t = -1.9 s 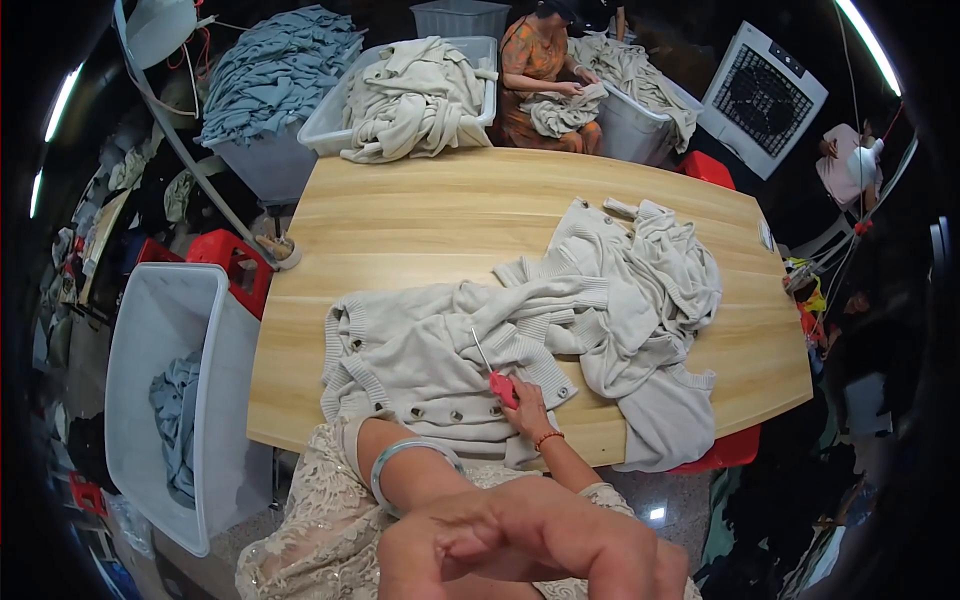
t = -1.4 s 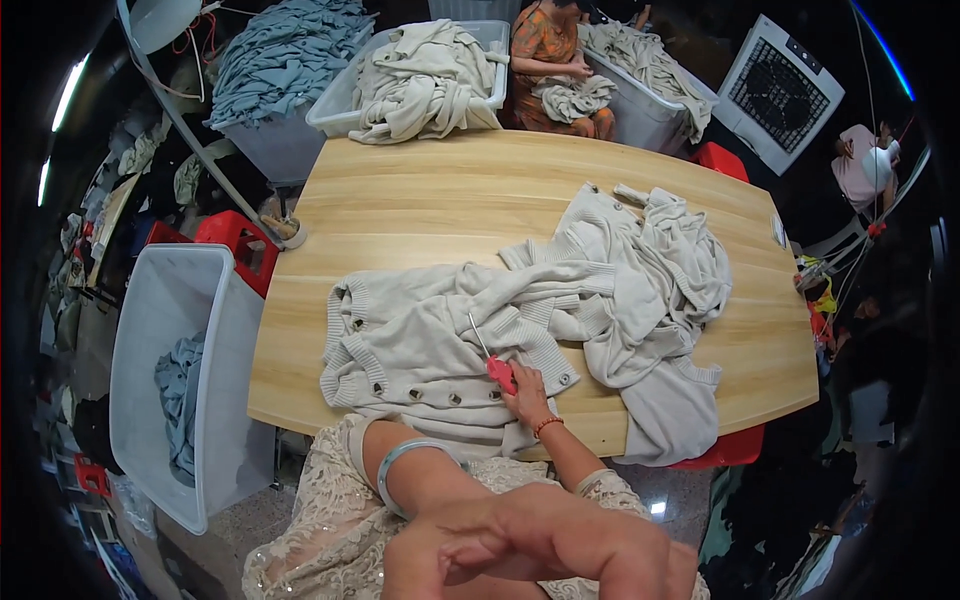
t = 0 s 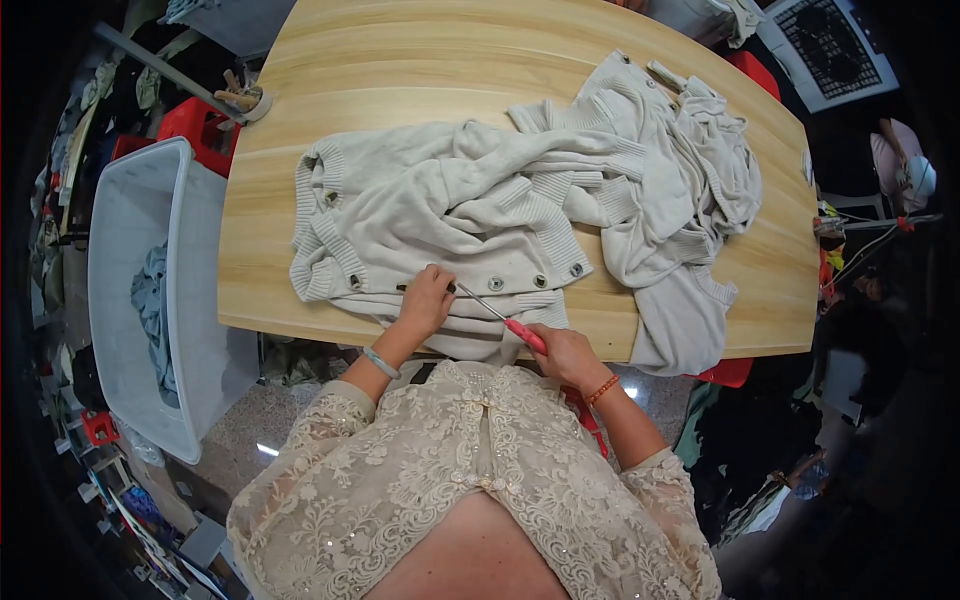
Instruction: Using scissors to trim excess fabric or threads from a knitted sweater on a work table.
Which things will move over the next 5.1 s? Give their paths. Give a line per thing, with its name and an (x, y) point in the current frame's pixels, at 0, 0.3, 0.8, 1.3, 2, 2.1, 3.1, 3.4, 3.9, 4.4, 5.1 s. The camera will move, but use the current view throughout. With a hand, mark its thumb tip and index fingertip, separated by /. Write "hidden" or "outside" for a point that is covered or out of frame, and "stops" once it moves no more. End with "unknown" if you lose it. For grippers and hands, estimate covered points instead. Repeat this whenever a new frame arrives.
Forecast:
red-handled tool with long metal tip: (516, 327) (506, 335) (539, 344) (571, 344) (587, 347) (590, 343) (744, 194) (738, 136) (575, 213) (682, 203) (603, 235)
beige buttoned knit sweater: (435, 225) (447, 224) (460, 220) (462, 223) (483, 218) (485, 218) (493, 201) stops
beige buttoned knit sweater: (711, 150) (711, 150) (711, 150) (711, 150) (711, 150) (711, 150) (724, 148) (748, 168) (645, 189) (660, 150) (529, 154)
left hand: (452, 297)/(452, 279) (449, 298)/(447, 288) (488, 295)/(486, 283) (530, 290)/(538, 272) (558, 285)/(562, 274) (557, 287)/(561, 275) (489, 253)/(493, 216) (489, 249)/(492, 211) (560, 257)/(573, 205) (675, 120)/(694, 101) (548, 3)/outside
right hand: (530, 349)/(528, 334) (521, 359)/(523, 347) (545, 367)/(551, 359) (574, 368)/(578, 360) (588, 364)/(592, 365) (590, 360)/(594, 363) (735, 208)/(733, 216) (725, 177)/(723, 176) (577, 258)/(590, 250) (649, 218)/(664, 220) (560, 272)/(574, 258)

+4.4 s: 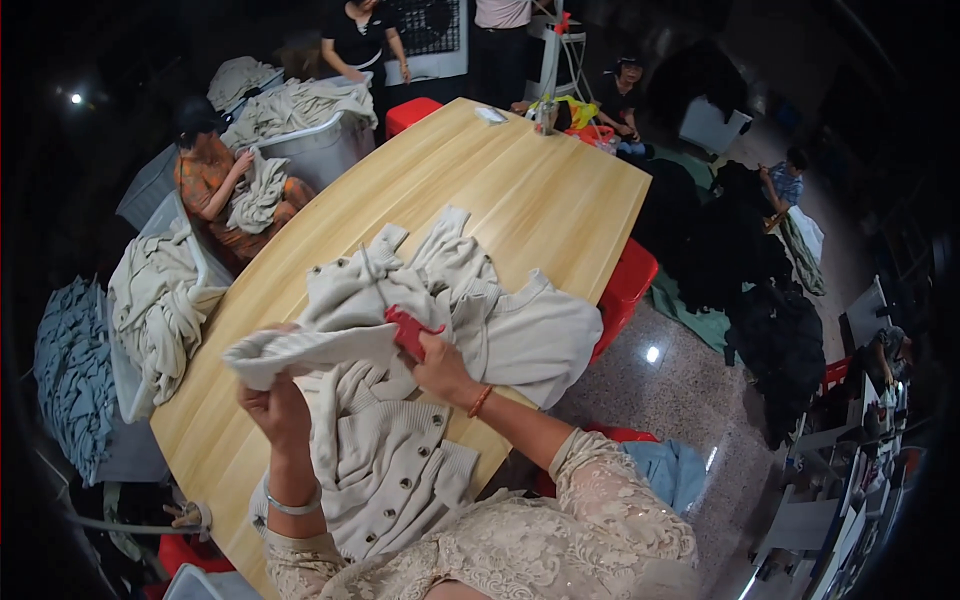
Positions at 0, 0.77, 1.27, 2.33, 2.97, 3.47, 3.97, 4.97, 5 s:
red-handled tool with long metal tip: (401, 324) (386, 409) (476, 312) (341, 413) (349, 479) (340, 424) (353, 422) (478, 357) (482, 357)
beige buttoned knit sweater: (353, 322) (288, 433) (412, 372) (309, 462) (273, 474) (267, 496) (286, 486) (297, 499) (297, 499)
left hand: (281, 365)/(274, 341) (195, 407)/(194, 390) (414, 423)/(419, 401) (351, 539)/(339, 538) (293, 527)/(298, 516) (277, 581)/(287, 572) (340, 537)/(316, 526) outside outside
right hand: (396, 361)/(408, 345) (393, 456)/(392, 438) (481, 336)/(462, 339) (367, 435)/(364, 417) (372, 512)/(359, 484) (377, 443)/(364, 429) (371, 441)/(373, 427) (486, 389)/(468, 385) (494, 392)/(475, 389)

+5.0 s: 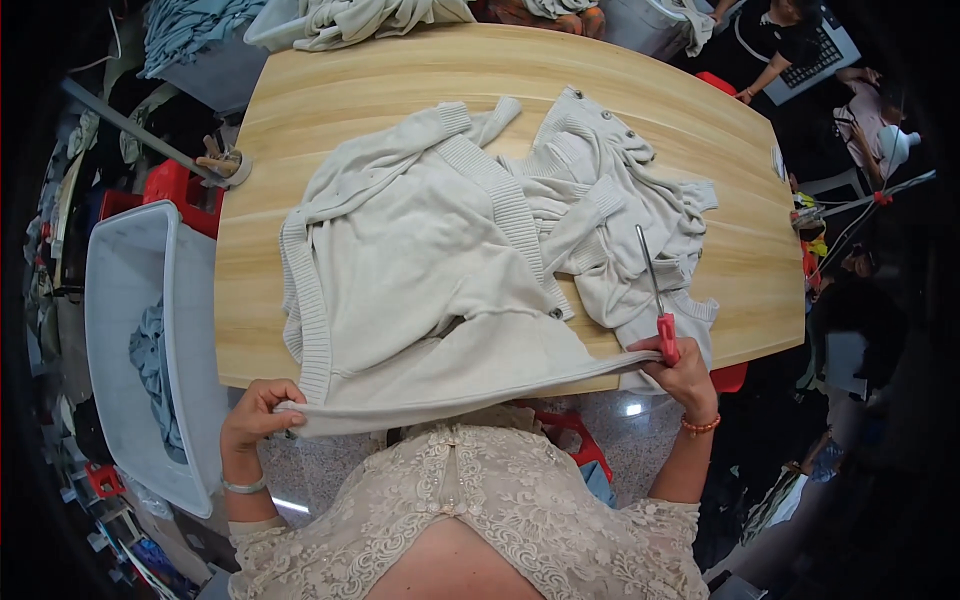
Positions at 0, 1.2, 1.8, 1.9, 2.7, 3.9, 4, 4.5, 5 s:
red-handled tool with long metal tip: (666, 328) (552, 353) (582, 358) (529, 369) (400, 376) (487, 302) stops
beige buttoned knit sweater: (427, 282) (430, 271) (436, 251) stops
left hand: (304, 413)/(304, 402) (525, 344)/(531, 313) (530, 339)/(537, 309) (516, 350)/(524, 322) (390, 369)/(379, 335) unknown
right hand: (641, 358)/(632, 340) (562, 374)/(574, 365) (583, 376)/(591, 369) (548, 386)/(548, 375) (431, 383)/(429, 370) (496, 317)/(505, 296) stops

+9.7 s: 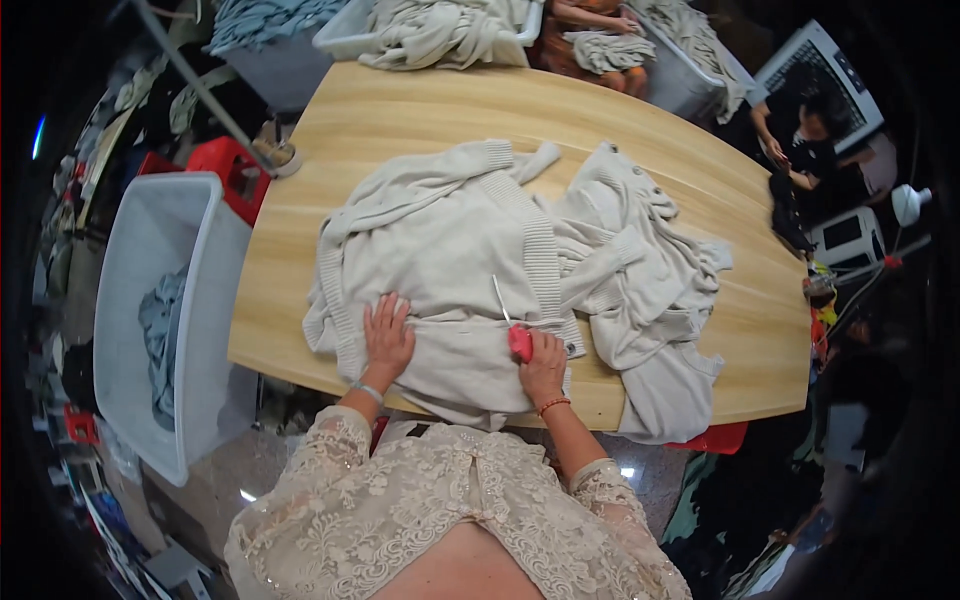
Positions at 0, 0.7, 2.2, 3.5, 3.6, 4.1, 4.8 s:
red-handled tool with long metal tip: (518, 336) (486, 364) (470, 199) (556, 276) (559, 277) (533, 253) (629, 343)
beige buttoned knit sweater: (442, 277) (437, 268) (444, 249) (458, 291) (457, 291) (460, 276) (472, 280)
left hand: (409, 329)/(406, 302) (397, 324)/(396, 306) (333, 328)/(336, 313) (300, 320)/(302, 310) (310, 333)/(313, 322) (311, 327)/(313, 315) (361, 359)/(368, 344)
right hand: (527, 357)/(532, 330) (497, 375)/(503, 370) (447, 209)/(456, 223) (529, 304)/(552, 293) (540, 298)/(555, 294) (515, 285)/(536, 275) (642, 360)/(646, 353)

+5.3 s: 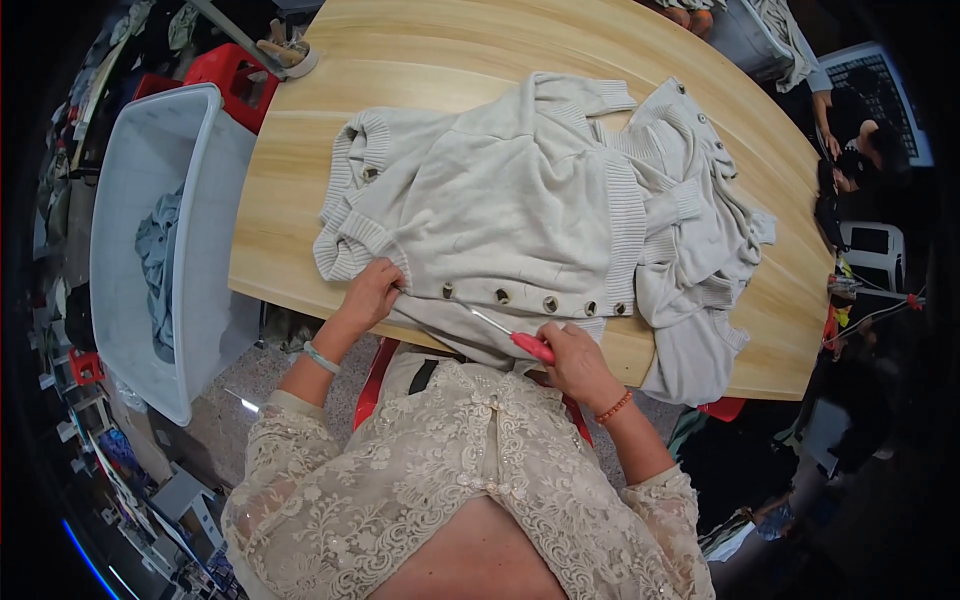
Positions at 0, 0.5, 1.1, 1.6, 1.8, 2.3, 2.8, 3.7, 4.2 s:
red-handled tool with long metal tip: (523, 342) (511, 337) (544, 355) (567, 364) (583, 371) (603, 376) (609, 380) (578, 294) (547, 248)
beige buttoned knit sweater: (502, 217) (503, 215) (524, 219) (540, 223) (533, 225) (542, 223) (551, 223) (532, 176) (532, 176)
left hand: (394, 291)/(396, 282) (433, 300)/(436, 275) (491, 309)/(495, 289) (509, 307)/(522, 293) (530, 314)/(543, 300) (566, 314)/(579, 298) (597, 314)/(613, 304) (464, 265)/(462, 222) (454, 223)/(452, 185)
right hand: (545, 357)/(545, 338) (528, 357)/(530, 338) (553, 377)/(559, 363) (569, 383)/(578, 375) (587, 389)/(594, 384) (600, 393)/(608, 391) (604, 395)/(611, 393) (582, 313)/(590, 287) (555, 268)/(568, 245)

